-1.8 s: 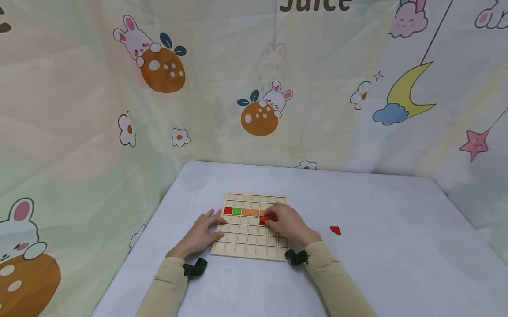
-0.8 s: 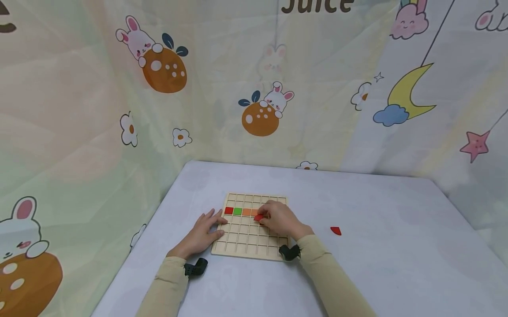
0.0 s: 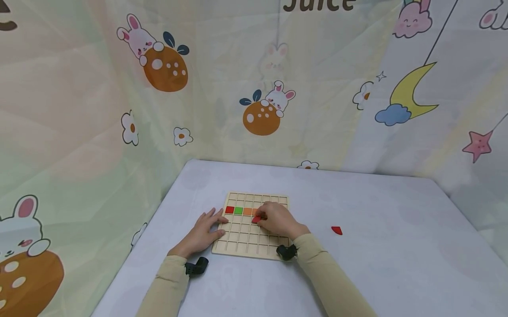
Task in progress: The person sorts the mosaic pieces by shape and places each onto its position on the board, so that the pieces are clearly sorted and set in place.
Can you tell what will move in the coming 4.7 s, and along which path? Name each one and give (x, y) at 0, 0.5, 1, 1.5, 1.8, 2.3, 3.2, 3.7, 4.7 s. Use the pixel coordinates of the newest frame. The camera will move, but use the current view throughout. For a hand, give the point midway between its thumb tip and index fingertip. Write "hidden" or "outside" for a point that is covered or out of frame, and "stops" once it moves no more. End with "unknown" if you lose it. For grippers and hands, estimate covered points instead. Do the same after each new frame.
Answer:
red quarter-circle mosaic piece: hidden hidden hidden (303, 239) (303, 239) (303, 239) (303, 238) (301, 232) (300, 225)
right hand: (258, 222) (258, 222) (261, 221) (274, 220) (284, 219) (298, 222) (306, 239) (305, 235) (303, 230)

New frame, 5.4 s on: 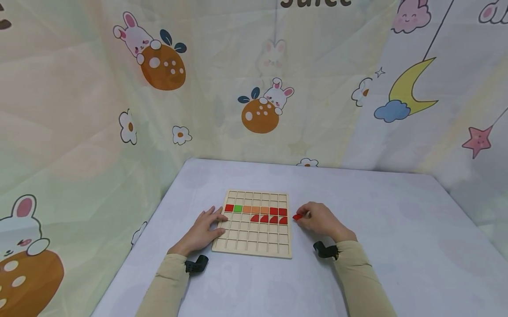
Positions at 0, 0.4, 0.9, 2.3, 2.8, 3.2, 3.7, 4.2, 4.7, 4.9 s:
red quarter-circle mosaic piece: (298, 217) (291, 216) (281, 215) (258, 213) (249, 216) stops
right hand: (300, 220) (293, 219) (282, 218) (259, 215) (249, 218) (248, 219) (248, 220) (250, 223) (271, 218) (280, 217)

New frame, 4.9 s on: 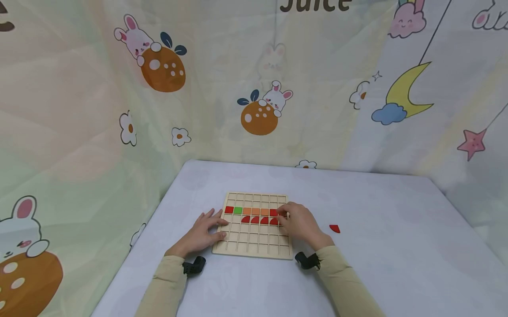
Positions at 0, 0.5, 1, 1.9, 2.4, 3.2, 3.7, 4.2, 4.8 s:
red quarter-circle mosaic piece: (335, 228) (335, 228) (334, 228) (334, 228) (335, 228) (332, 225) (321, 223) (318, 220) (313, 218)
right hand: (279, 218) (292, 218) (306, 216) (331, 218) (338, 225) (336, 229) (325, 224) (325, 221) (312, 220)

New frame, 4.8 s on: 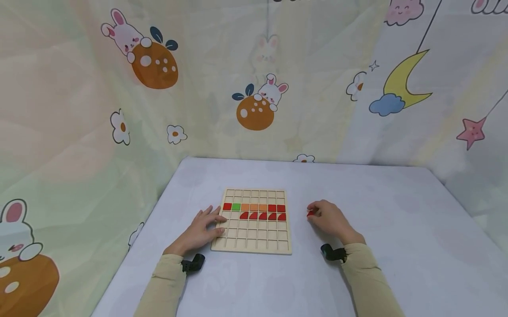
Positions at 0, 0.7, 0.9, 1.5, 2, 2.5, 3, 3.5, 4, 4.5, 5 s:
red quarter-circle mosaic piece: (311, 213) (309, 214) (308, 215) (301, 212) (287, 209) (268, 207) (251, 208) (244, 210) (238, 213) (235, 215) (235, 216)
right hand: (311, 216) (310, 219) (310, 219) (303, 214) (287, 212) (268, 210) (252, 209) (245, 212) (238, 215) stops

